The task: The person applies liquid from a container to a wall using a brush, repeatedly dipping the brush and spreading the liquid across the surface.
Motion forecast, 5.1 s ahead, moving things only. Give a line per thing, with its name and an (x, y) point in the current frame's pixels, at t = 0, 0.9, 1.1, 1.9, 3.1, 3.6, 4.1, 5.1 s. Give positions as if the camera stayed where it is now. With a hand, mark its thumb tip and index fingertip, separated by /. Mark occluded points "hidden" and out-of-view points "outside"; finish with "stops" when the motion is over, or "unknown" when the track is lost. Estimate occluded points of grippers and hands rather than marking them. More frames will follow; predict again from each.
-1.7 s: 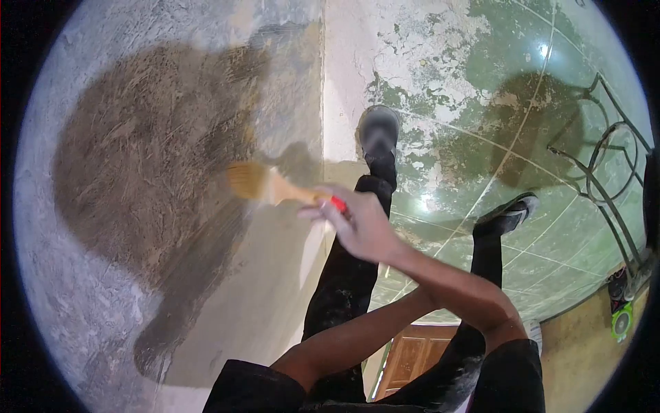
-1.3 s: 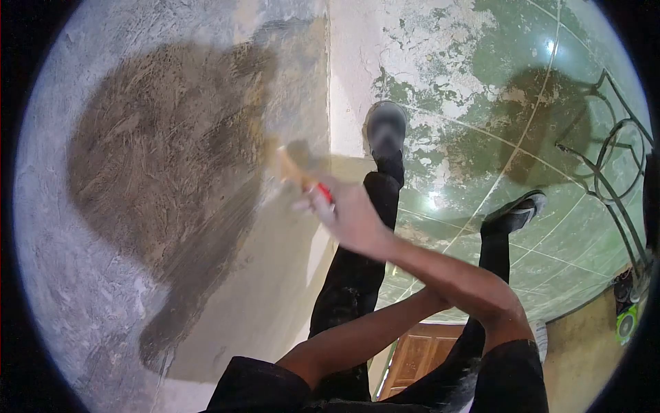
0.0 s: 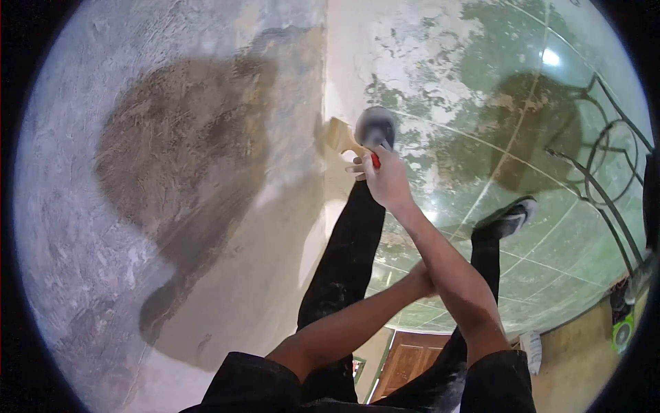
left hand: (447, 280)/(454, 270) (588, 379)/(586, 375) unknown

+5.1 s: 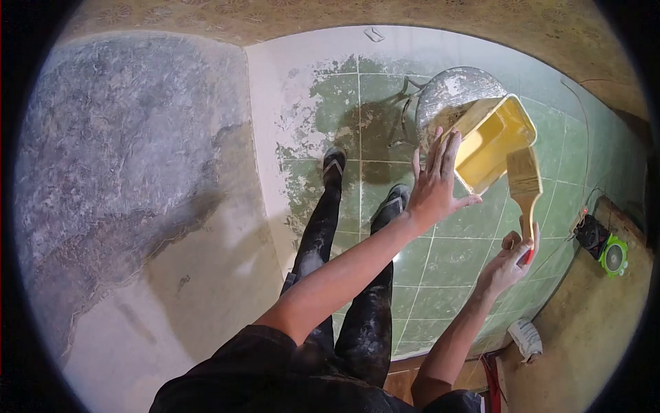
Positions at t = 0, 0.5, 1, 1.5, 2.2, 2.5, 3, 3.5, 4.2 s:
wide wooden paintbrush with red handle tip: (526, 196) (368, 138) (252, 106) (249, 112) (240, 114) (251, 116) (248, 116) (247, 116) (216, 116)
left hand: (478, 203)/(454, 133) (344, 212)/(331, 184) (297, 176)/(298, 171) (315, 184)/(318, 180) (310, 181)/(315, 182) (302, 175)/(309, 175) (312, 186)/(317, 182) (305, 180)/(315, 183) (310, 189)/(313, 185)
right hand: (532, 239)/(533, 222) (408, 177)/(402, 159) (262, 107)/(263, 108) (252, 114)/(254, 112) (246, 116)/(246, 115) (254, 118)/(255, 116) (251, 119)/(253, 118) (251, 117)/(252, 115) (223, 119)/(224, 115)

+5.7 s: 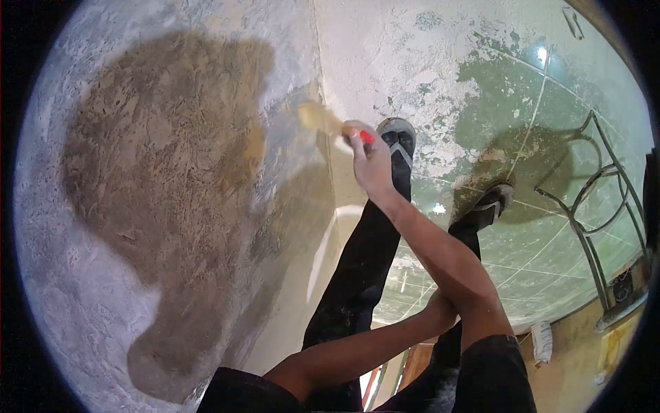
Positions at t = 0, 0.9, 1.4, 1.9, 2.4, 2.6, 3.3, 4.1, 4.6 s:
wide wooden paintbrush with red handle tip: (330, 123) (281, 219) (293, 215) (336, 126) (334, 92) (321, 102) (315, 100) (287, 101) (341, 88)
left hand: (464, 302)/(468, 291) (466, 310)/(468, 302) (466, 309)/(468, 305) (463, 295)/(468, 284) (460, 284)/(466, 268) (463, 289)/(467, 276) (472, 287)/(475, 278) (477, 294)/(479, 288) (475, 290)/(479, 277)
right hand: (350, 135)/(342, 131) (318, 220)/(307, 215) (318, 226)/(311, 221) (347, 136)/(342, 135) (352, 95)/(344, 94) (340, 107)/(334, 106) (335, 105)/(329, 103) (311, 122)/(304, 109) (346, 98)/(344, 93)

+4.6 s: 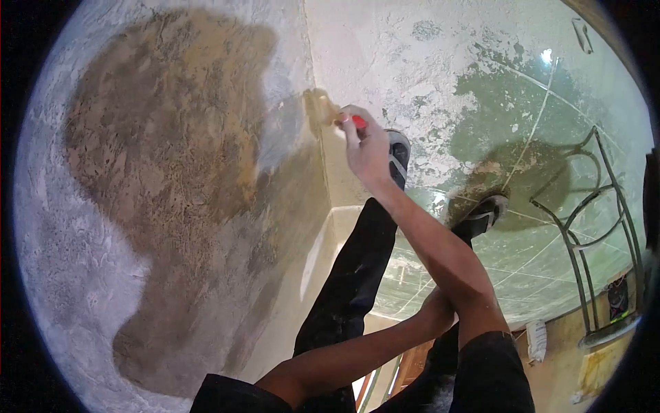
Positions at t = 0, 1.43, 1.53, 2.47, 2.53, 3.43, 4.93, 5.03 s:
left hand: (460, 305)/(465, 292) (471, 378)/(476, 369) outside/(507, 408) unknown

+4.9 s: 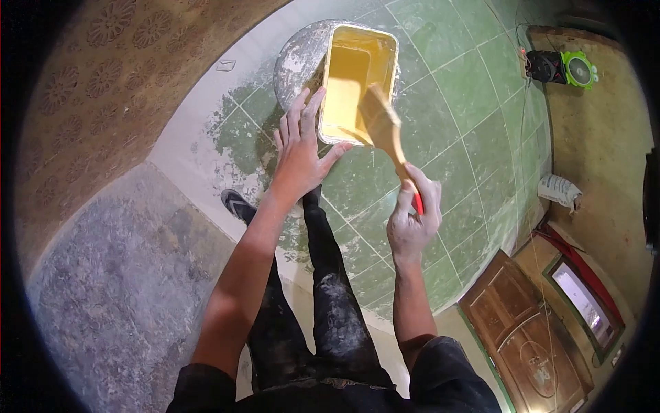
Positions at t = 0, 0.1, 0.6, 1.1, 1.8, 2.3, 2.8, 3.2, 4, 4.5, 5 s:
wide wooden paintbrush with red handle tip: (390, 139) (391, 142) (384, 141) (382, 139) (389, 134) (405, 138) (190, 185) (173, 191) (182, 193) (181, 195) (174, 204)
left hand: (349, 146)/(321, 91) (349, 146)/(321, 90) (349, 145)/(318, 92) (348, 146)/(317, 92) (346, 146)/(319, 91) (338, 154)/(294, 102) (247, 237)/(230, 222) (240, 231)/(236, 223) (249, 226)/(251, 222) (249, 226)/(251, 221) (234, 224)/(238, 218)
right hand: (402, 182)/(407, 169) (404, 182)/(408, 168) (405, 182)/(409, 170) (403, 180)/(404, 167) (400, 177)/(400, 164) (436, 178)/(429, 161) (208, 196)/(212, 186) (179, 185)/(182, 186) (184, 190)/(186, 190) (183, 193)/(185, 193) (179, 195)/(180, 199)

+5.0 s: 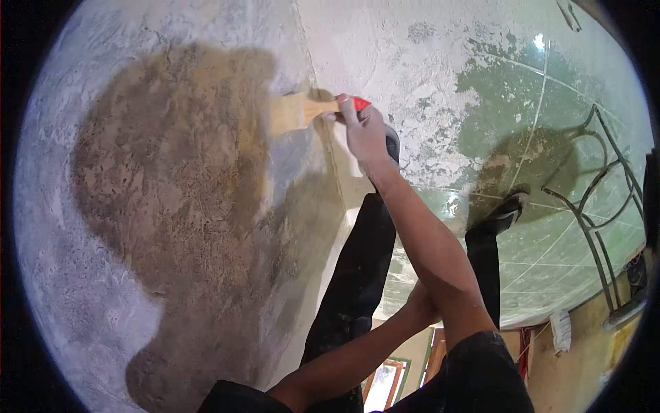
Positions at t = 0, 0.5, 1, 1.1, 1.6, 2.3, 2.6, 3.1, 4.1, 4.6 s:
wide wooden paintbrush with red handle tip: (308, 109) (240, 184) (275, 142) (233, 189) (311, 114) (303, 127) (342, 103) (336, 102) (286, 127) (347, 104)
left hand: (444, 277)/(454, 270) (455, 307)/(457, 288) (452, 298)/(455, 281) (452, 299)/(456, 283) (452, 294)/(456, 277) (449, 288)/(456, 277) (440, 294)/(444, 286) (447, 292)/(452, 283) (448, 292)/(455, 285) (444, 296)/(445, 289)
right hand: (339, 100)/(328, 104) (294, 171)/(285, 163) (305, 146)/(302, 137) (284, 179)/(275, 164) (323, 115)/(323, 111) (328, 126)/(324, 124) (355, 111)/(352, 108) (347, 101)/(346, 99) (312, 130)/(306, 126) (358, 108)/(354, 105)

